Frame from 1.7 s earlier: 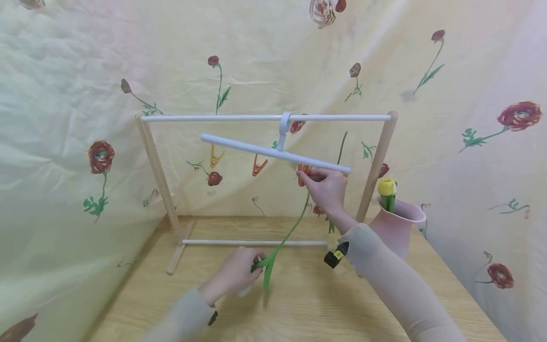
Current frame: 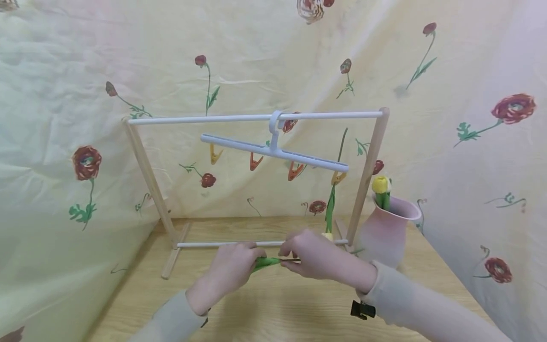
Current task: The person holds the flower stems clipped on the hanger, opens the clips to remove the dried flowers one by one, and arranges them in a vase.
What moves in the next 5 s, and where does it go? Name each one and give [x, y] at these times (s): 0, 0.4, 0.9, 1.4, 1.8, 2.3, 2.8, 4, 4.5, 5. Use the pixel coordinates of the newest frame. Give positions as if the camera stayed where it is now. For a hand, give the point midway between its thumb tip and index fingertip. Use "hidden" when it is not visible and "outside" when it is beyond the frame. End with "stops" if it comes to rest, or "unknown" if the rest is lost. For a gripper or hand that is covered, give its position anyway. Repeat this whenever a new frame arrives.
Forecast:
white tulip: [275, 260] [276, 258] [280, 255] [299, 242] [333, 201] [408, 137] [415, 136] [403, 174] [396, 179] [395, 196]
cream tulip: [332, 194] [332, 194] [332, 194] [332, 194] [332, 194] [332, 194] [332, 194] [332, 194] [310, 185] [314, 185]
left hand: [271, 261] [270, 255] [273, 256] [272, 245] [283, 238] [300, 228] [310, 221] [335, 205] stops
right hand: [291, 262] [292, 263] [299, 258] [317, 244] [354, 208] [421, 143] [428, 139] [414, 183] [410, 188] [430, 180]

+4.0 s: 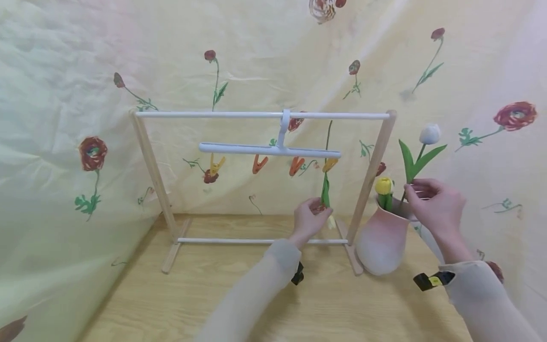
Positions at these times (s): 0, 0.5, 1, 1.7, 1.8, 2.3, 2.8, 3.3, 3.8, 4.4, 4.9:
white tulip: [411, 176] [404, 181] [403, 198] stops
cream tulip: [326, 183] [327, 183] [329, 185] [335, 186] [336, 187] [335, 189] [335, 194] [332, 198] [317, 213] [292, 246] [287, 243]
left hand: [338, 205] [337, 203] [337, 205] [343, 211] [344, 213] [342, 216] [342, 223] [336, 226] [311, 239] [279, 253] [271, 250]
right hand: [417, 185] [413, 191] [434, 183] [368, 177] [361, 177] [352, 174] [347, 174] [348, 174] [347, 177] [340, 184] [344, 186]

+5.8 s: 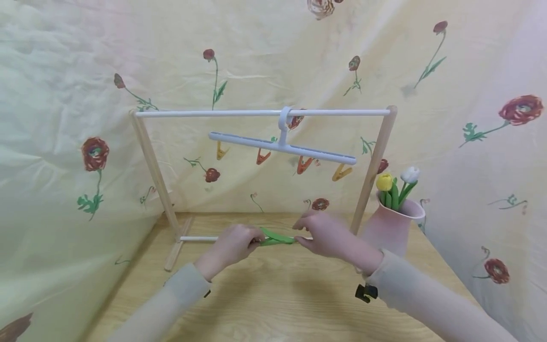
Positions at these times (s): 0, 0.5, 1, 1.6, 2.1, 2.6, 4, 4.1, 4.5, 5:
cream tulip: [287, 240] [286, 240] [288, 237] [299, 231] [307, 225] [324, 199] [391, 159] [392, 159] [399, 156] [405, 155]
left hand: [270, 244] [272, 244] [277, 243] [278, 239] [278, 235] [287, 235] [346, 242] [349, 242] [361, 240] [375, 238]
right hand: [304, 235] [301, 244] [305, 240] [315, 234] [322, 227] [339, 204] [401, 162] [404, 162] [410, 158] [416, 158]

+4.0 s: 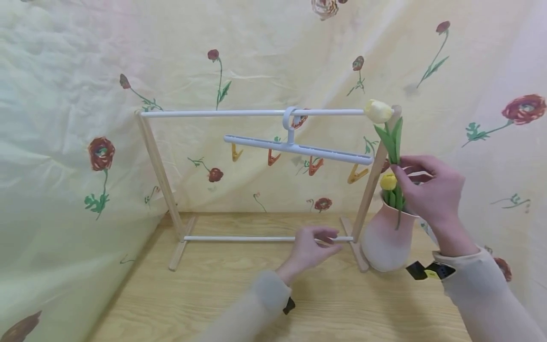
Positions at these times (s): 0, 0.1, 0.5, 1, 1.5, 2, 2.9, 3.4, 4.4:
cream tulip: [395, 159] [396, 158] [403, 155] [409, 155] [413, 156] [430, 142] [433, 147] [425, 164] [415, 185]
left hand: [350, 241] [353, 241] [365, 239] [378, 237] [385, 235] [389, 230] [391, 226] stops
right hand: [406, 162] [408, 161] [415, 158] [420, 158] [423, 158] [441, 143] [443, 146] [434, 164] [423, 191]

